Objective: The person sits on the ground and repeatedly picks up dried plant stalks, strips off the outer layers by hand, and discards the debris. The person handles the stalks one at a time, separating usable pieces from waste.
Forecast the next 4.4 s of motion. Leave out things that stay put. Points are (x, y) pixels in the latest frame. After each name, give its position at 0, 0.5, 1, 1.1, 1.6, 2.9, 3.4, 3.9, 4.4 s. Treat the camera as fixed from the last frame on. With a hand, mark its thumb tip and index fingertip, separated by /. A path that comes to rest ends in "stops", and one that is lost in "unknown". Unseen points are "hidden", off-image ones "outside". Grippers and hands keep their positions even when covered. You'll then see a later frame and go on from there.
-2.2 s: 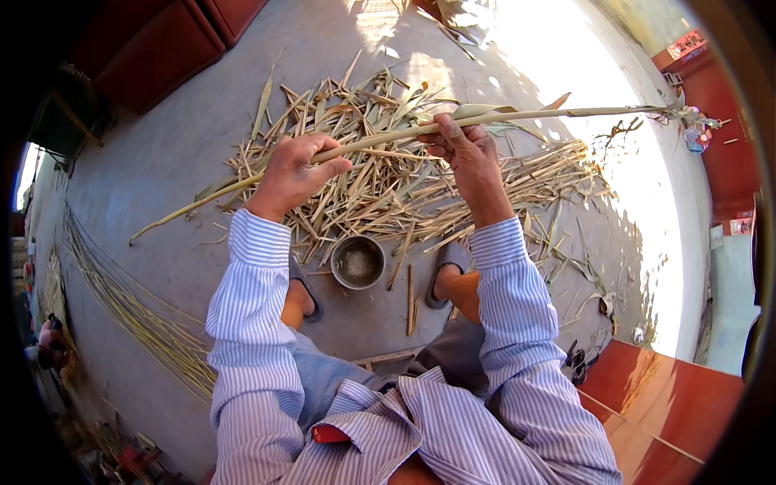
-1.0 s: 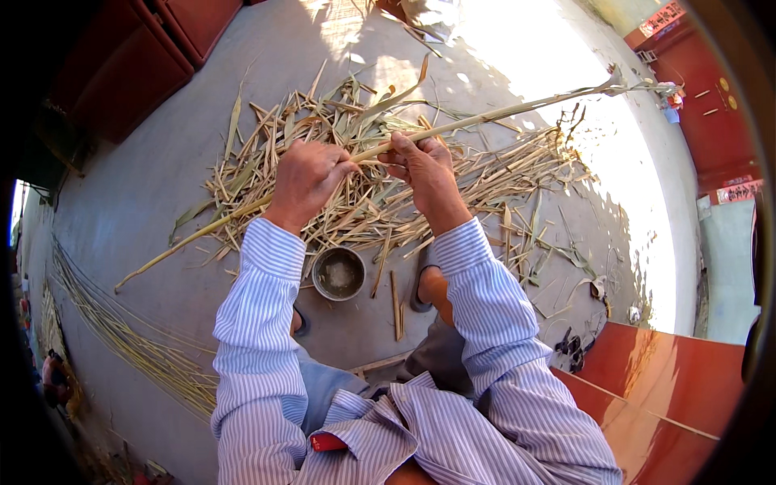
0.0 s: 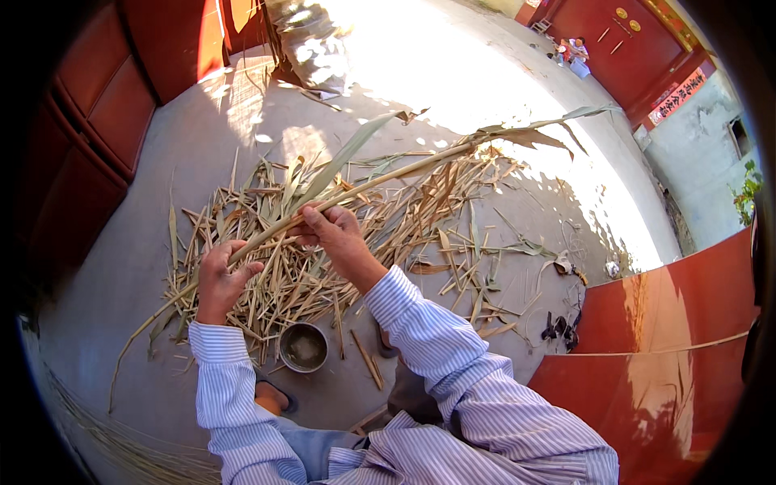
long yellow-green reed stalk: (285, 224) (269, 240) (252, 243) (252, 241) (266, 238) (270, 248) (275, 245) (247, 239) (249, 242)
left hand: (253, 261)/(241, 250) (188, 244)/(187, 246) (227, 266)/(219, 265) (222, 264)/(214, 266) (248, 258)/(237, 258) (256, 273)/(251, 268) (248, 249)/(231, 238) (203, 269)/(199, 268) (249, 253)/(237, 242)
right hand: (309, 206)/(299, 211) (325, 197)/(318, 202) (332, 189)/(326, 191) (331, 188)/(325, 191) (302, 207)/(295, 208) (341, 185)/(334, 194) (320, 199)/(313, 212) (326, 201)/(320, 186) (304, 211)/(295, 208)

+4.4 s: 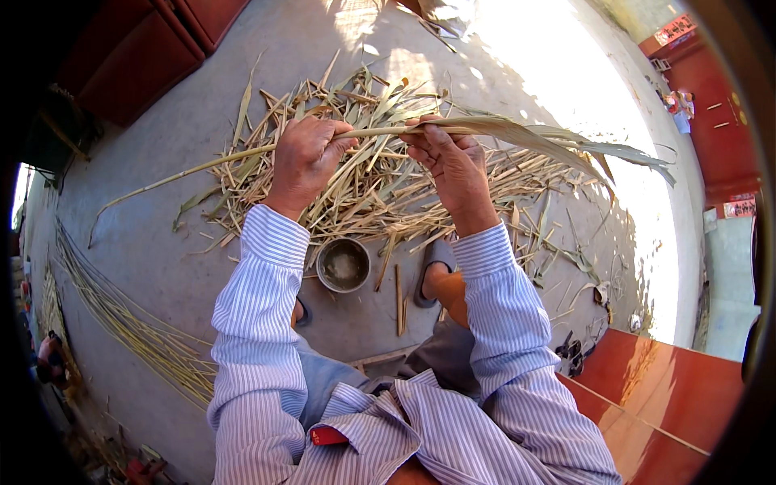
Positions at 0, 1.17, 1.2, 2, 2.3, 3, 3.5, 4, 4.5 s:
long yellow-green reed stalk: (358, 133) (366, 155) (364, 157) (227, 218) (208, 219) (146, 277) (174, 372) (177, 286) (177, 286)
leafy reed top piece: hidden hidden hidden (415, 110) (376, 106) (359, 158) stops
left hand: (353, 144)/(344, 129) (377, 157)/(364, 156) (376, 159)/(364, 158) (360, 229)/(349, 221) (365, 247)/(352, 238) (223, 301)/(224, 297) (223, 350)/(216, 349) (317, 271)/(313, 258) (341, 287)/(345, 281)
right hand: (435, 125)/(423, 119) (426, 134)/(420, 130) (421, 136)/(417, 132) (399, 154)/(399, 164) (417, 125)/(428, 101) (389, 158)/(387, 138) (460, 127)/(451, 121) (453, 235)/(455, 220) (411, 238)/(404, 222)

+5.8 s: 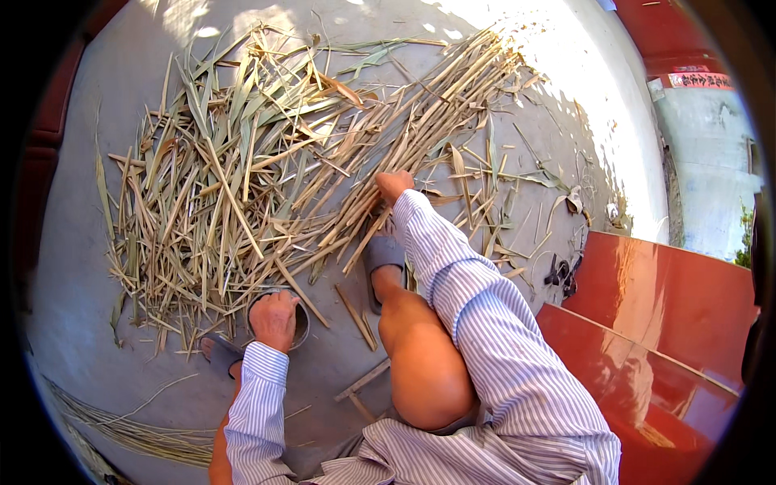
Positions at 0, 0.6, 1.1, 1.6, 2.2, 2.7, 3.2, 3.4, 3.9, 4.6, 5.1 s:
long brownish reed stalk: (418, 148) (535, 125) (329, 191) (214, 259) (169, 294) (155, 319) (149, 286) (138, 304) (146, 311) (163, 280) (175, 271)
left hand: (294, 304)/(286, 306) (306, 359)/(233, 321) (142, 398)/(126, 401) (159, 365)/(136, 358) (106, 342)/(106, 328) (123, 351)/(107, 334) (136, 373)/(114, 359) (140, 362)/(108, 365) (144, 367)/(117, 368) (114, 373)/(105, 378) (93, 354)/(101, 347)
right hand: (383, 179)/(388, 183) (359, 172)/(343, 177) (446, 71)/(407, 88) (302, 132)/(294, 142) (230, 204)/(215, 202) (165, 274)/(164, 261) (285, 101)/(274, 124) (251, 118)/(250, 136) (221, 143)/(252, 161) (382, 57)/(364, 73) (269, 119)/(262, 138)

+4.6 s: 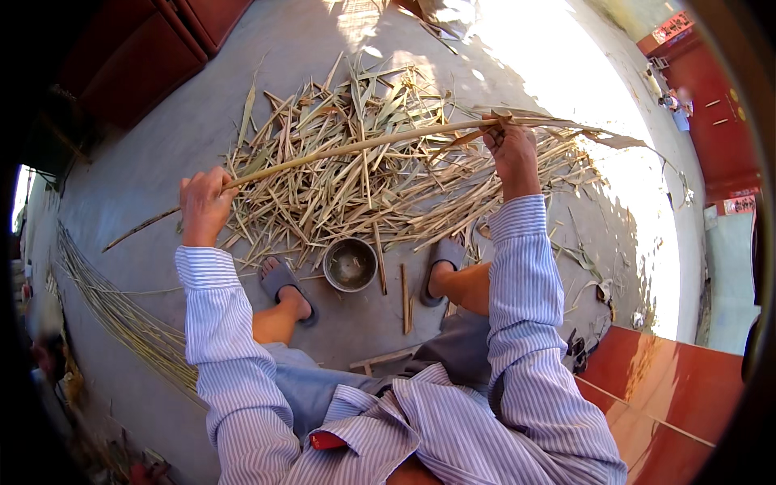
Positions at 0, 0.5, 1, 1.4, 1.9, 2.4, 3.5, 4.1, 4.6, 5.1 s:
long brownish reed stalk: (364, 144) (358, 153) (356, 146) (378, 156) (372, 158) (385, 146) (388, 140) (407, 137) stops
left hand: (235, 189)/(226, 184) (295, 135)/(294, 142) (328, 155)/(321, 139) (218, 203)/(211, 200) (224, 199)/(215, 195) (332, 172)/(326, 163) (350, 158)/(344, 149) (403, 149)/(397, 131) (383, 142)/(367, 115) (312, 107)/(309, 106)
right hand: (502, 109)/(493, 114) (457, 111)/(445, 119) (454, 110)/(442, 117) (537, 130)/(532, 128) (533, 133)/(523, 137) (468, 120)/(456, 119) (457, 117)/(446, 121) (446, 126)/(433, 124) (473, 120)/(458, 120) (506, 121)/(494, 119)

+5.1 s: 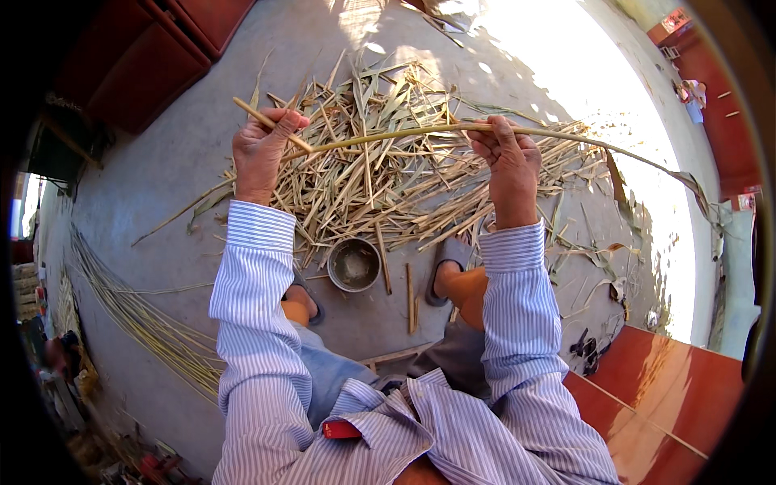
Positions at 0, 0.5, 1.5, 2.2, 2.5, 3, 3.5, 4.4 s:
long brownish reed stalk: (394, 133) (393, 133) (388, 148) (372, 154) (374, 145) (366, 135) (371, 132) (372, 143)
left hand: (297, 114)/(295, 112) (370, 147)/(364, 129) (366, 149)/(356, 141) (269, 132)/(256, 131) (356, 139)/(342, 117) (357, 145)/(348, 132) (363, 140)/(357, 135) (297, 103)/(294, 109)
right hand: (502, 118)/(489, 117) (443, 121)/(428, 121) (441, 126)/(429, 125) (463, 125)/(452, 127) (422, 124)/(411, 130) (409, 129)/(404, 126) (432, 125)/(423, 120) (468, 128)/(457, 128)

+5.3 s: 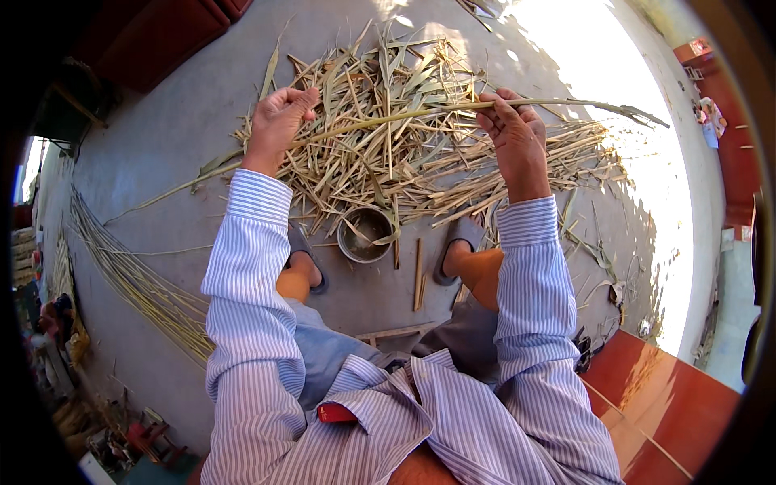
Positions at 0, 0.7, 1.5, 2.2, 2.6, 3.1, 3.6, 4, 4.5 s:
long brownish reed stalk: (376, 121) (369, 119) (327, 143) (385, 132) (345, 125) (342, 111) (349, 118) (366, 102) (349, 118)
left hand: (322, 94)/(315, 107) (353, 130)/(342, 128) (422, 120)/(416, 115) (335, 77)/(332, 80) (421, 121)/(407, 106) (338, 119)/(328, 118) (395, 122)/(385, 112) (343, 57)/(332, 59) (344, 100)/(332, 94)
right hand: (504, 97)/(499, 91) (498, 92)/(487, 94) (469, 99)/(458, 101) (505, 99)/(493, 103) (469, 96)/(455, 100) (498, 100)/(491, 93) (486, 95)/(473, 95) (501, 94)/(489, 98) (506, 94)/(496, 99)

